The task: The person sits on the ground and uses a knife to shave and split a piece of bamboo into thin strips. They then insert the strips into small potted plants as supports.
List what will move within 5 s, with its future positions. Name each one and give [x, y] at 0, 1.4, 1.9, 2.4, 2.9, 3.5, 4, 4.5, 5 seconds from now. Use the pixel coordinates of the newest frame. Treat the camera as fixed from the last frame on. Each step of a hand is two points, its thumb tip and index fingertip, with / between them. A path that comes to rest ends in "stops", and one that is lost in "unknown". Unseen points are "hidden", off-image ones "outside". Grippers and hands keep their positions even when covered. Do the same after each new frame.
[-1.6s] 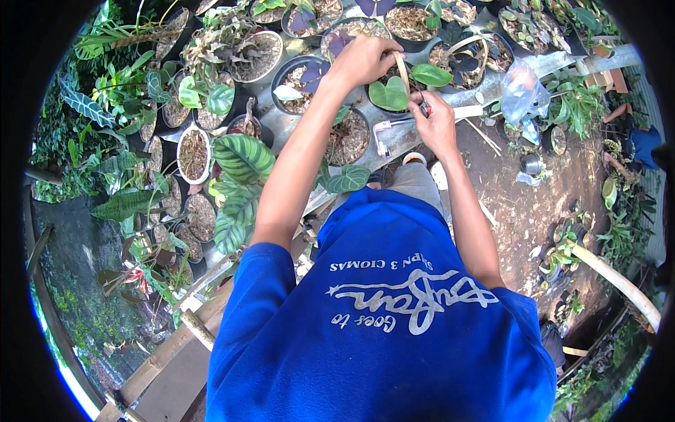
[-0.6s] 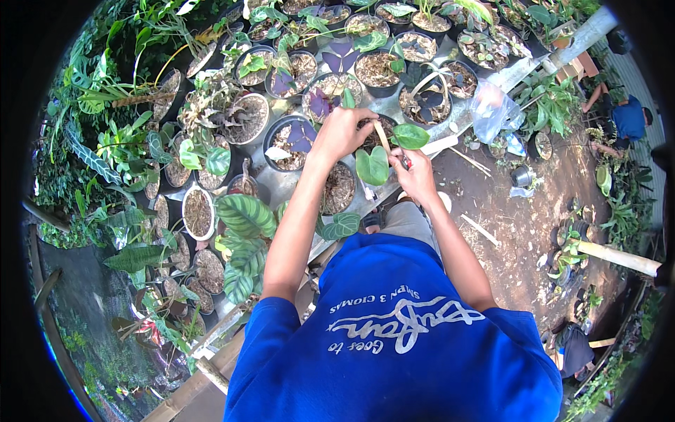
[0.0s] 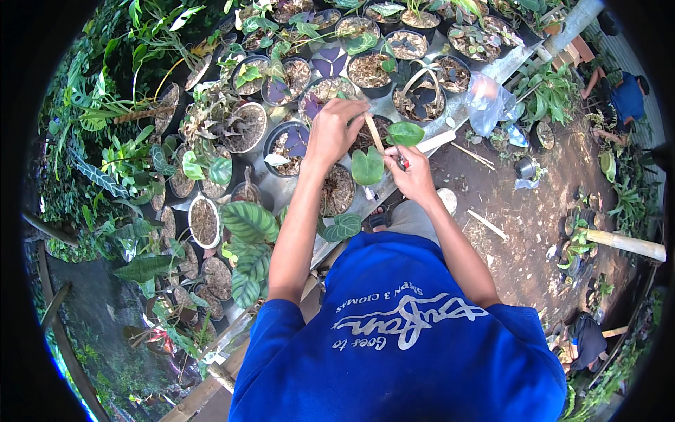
red-handled knife: [401, 159] [529, 205] [568, 211] [570, 216] [559, 231] [503, 248] [535, 270] [550, 251] [537, 258]
bamboo strip: [374, 133] [499, 178] [547, 203] [537, 202] [526, 217] [446, 246] [464, 273] [504, 267] [506, 291]
left hand: [364, 119]/[367, 108] [491, 210]/[475, 143] [550, 240]/[532, 185] [550, 226]/[530, 191] [525, 223]/[489, 191] [442, 254]/[443, 232] [475, 272]/[484, 266] [498, 270]/[503, 261] [507, 295]/[506, 299]
right hand: [385, 160]/[386, 154] [497, 214]/[495, 210] [553, 223]/[550, 219] [556, 228]/[553, 216] [542, 248]/[537, 251] [493, 261]/[487, 253] [518, 291]/[496, 275] [518, 273]/[511, 254] [517, 297]/[500, 279]

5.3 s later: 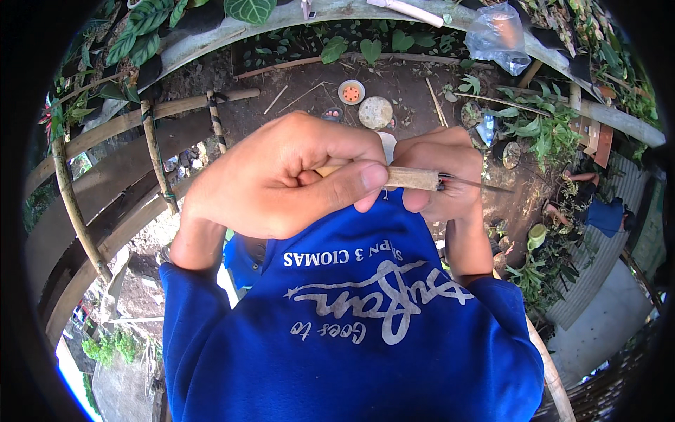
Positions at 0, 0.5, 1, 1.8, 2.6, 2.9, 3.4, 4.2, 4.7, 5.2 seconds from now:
red-handled knife: [464, 183] [471, 206] [471, 208] [458, 240] [462, 247] [456, 246] [451, 239] [432, 205] [420, 171] [421, 194]
bamboo strip: [392, 176] [395, 192] [387, 193] [386, 214] [394, 226] [389, 228] [386, 226] [389, 197] [376, 160] [378, 184]
left hand: [380, 182]/[355, 203] [383, 197]/[362, 216] [374, 200]/[350, 215] [373, 215]/[342, 232] [378, 231]/[355, 244] [372, 233]/[346, 245] [378, 229]/[364, 243] [383, 201]/[363, 212] [360, 160]/[352, 157] [361, 179]/[336, 198]
right hand: [378, 211]/[389, 180] [364, 209]/[397, 198] [352, 212]/[389, 198] [371, 239]/[387, 218] [379, 274]/[366, 235] [364, 252]/[375, 236] [364, 244]/[368, 227] [369, 215]/[379, 204] [374, 179]/[364, 171] [378, 192]/[382, 194]

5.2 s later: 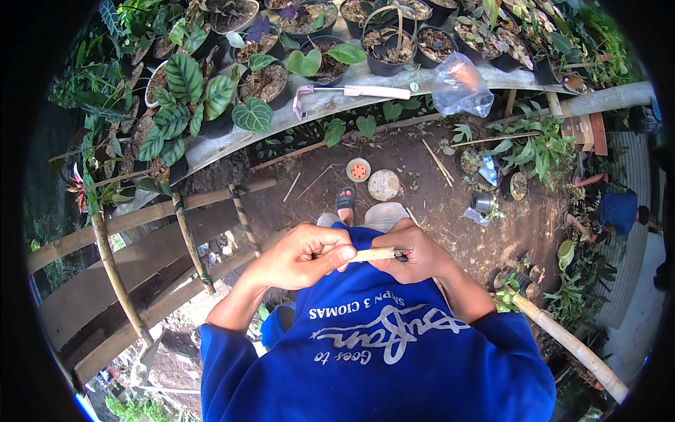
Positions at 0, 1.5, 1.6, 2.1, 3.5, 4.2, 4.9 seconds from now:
red-handled knife: [402, 254] [410, 246] [412, 246] [399, 259] [381, 253] [382, 258] [379, 240]
bamboo strip: [366, 254] [358, 243] [356, 245] [346, 247] [323, 210] [323, 206] [325, 201]
left hand: [352, 253]/[339, 269] [346, 239]/[336, 255] [343, 243]/[329, 256] [337, 241]/[326, 249] [305, 187]/[330, 196] [289, 175]/[299, 162] [295, 175]/[303, 166]
right hand: [368, 259]/[373, 261] [357, 245]/[365, 242] [362, 260]/[367, 255] [356, 246]/[365, 243] [351, 234]/[362, 240] [363, 239]/[369, 237] [354, 229]/[357, 228]

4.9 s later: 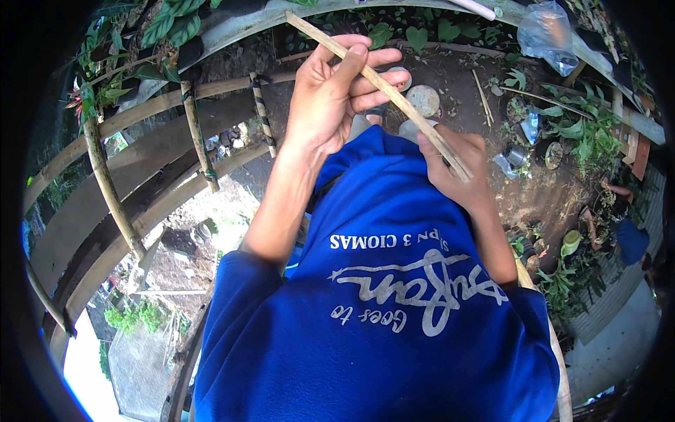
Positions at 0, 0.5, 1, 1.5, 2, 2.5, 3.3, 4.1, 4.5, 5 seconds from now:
red-handled knife: [447, 160] [448, 139] [446, 134] [444, 128] [429, 138] [433, 139] [438, 137] [440, 141] [442, 136] [445, 130]
bamboo strip: [390, 92] [394, 92] [405, 100] [413, 97] [413, 112] [416, 108] [452, 132] [449, 137] [448, 135] [463, 138]
left hand: [356, 48]/[368, 42] [362, 51]/[373, 45] [378, 62]/[388, 58] [386, 61]/[396, 57] [394, 74]/[404, 72] [390, 63]/[413, 69] [404, 73]/[426, 85] [423, 84]/[442, 96] [412, 63]/[435, 73] [401, 59]/[412, 68]
right hand: [419, 138]/[421, 137] [412, 136]/[414, 135] [416, 122]/[421, 125] [419, 112]/[419, 110] [405, 118]/[410, 120] [408, 117]/[415, 124] [433, 126]/[439, 120] [422, 121]/[420, 115] [423, 118]/[428, 118] [421, 110]/[428, 123]

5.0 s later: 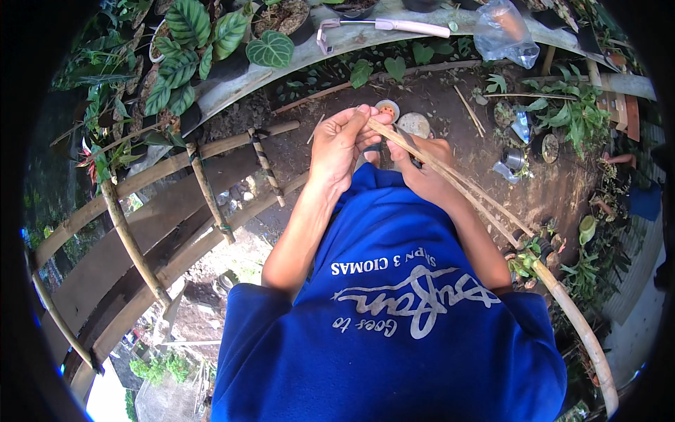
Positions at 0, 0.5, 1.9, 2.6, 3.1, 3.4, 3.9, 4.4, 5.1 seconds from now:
red-handled knife: [416, 159] [413, 159] [460, 137] [474, 125] [489, 97] [475, 68] [348, 125] [346, 95] [332, 89]
bamboo strip: [432, 162] [432, 162] [389, 95] [369, 101] [393, 130] [369, 128] [342, 143] [333, 141] [304, 165]
thin bamboo strip: hidden hidden hidden [322, 156] [227, 214] hidden hidden hidden hidden
left hand: [364, 106]/[377, 110] [363, 109]/[379, 114] [277, 86]/[294, 80] [276, 86]/[285, 74] [323, 140]/[318, 132] [324, 187]/[325, 192] [308, 212]/[318, 222] [303, 211]/[317, 225] [296, 205]/[296, 193]
right hand: [390, 147]/[400, 156] [391, 143]/[392, 144] [438, 123]/[428, 131] [450, 117]/[446, 124] [462, 105]/[464, 109] [452, 72]/[444, 57] [349, 109]/[325, 118] [340, 102]/[322, 124] [326, 97]/[305, 118]

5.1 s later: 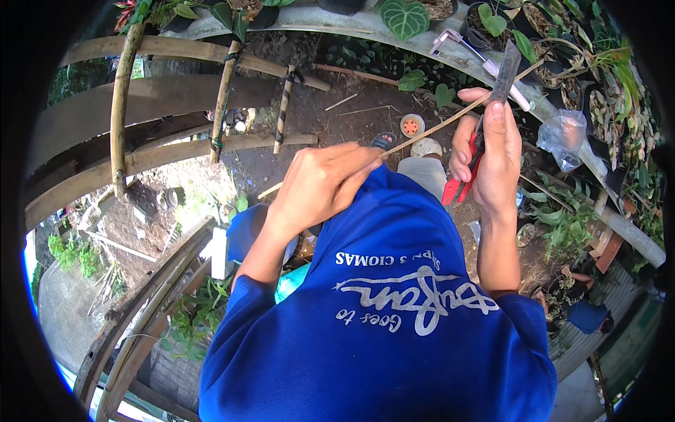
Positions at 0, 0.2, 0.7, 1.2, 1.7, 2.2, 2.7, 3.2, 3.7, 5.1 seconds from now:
red-handled knife: [493, 105] [457, 115] [445, 101] [443, 93] [375, 127] [367, 114] [340, 150] [350, 141] [337, 173] [408, 118]
bamboo strip: [417, 138] [408, 130] [399, 121] [407, 128] [387, 114] [374, 105] [358, 104] [362, 105] [331, 67] [283, 78]
thin bamboo strip: hidden hidden hidden hidden [301, 246] [292, 244] [268, 163] [291, 140] [279, 105] [308, 121]
left hand: [372, 166]/[380, 155] [365, 158]/[374, 136] [362, 155]/[366, 126] [381, 173]/[394, 185] [361, 163]/[376, 185] [340, 157]/[366, 172] [331, 35]/[364, 57] [374, 29]/[383, 41] outside [218, 38]/[234, 33]
right hand: [487, 107]/[446, 103] [465, 110]/[429, 115] [447, 102]/[417, 106] [448, 92]/[407, 94] [386, 123]/[357, 126] [364, 128]/[345, 143] [347, 168]/[333, 186] [354, 159]/[333, 170] [347, 182]/[341, 177] [391, 137]/[393, 133]

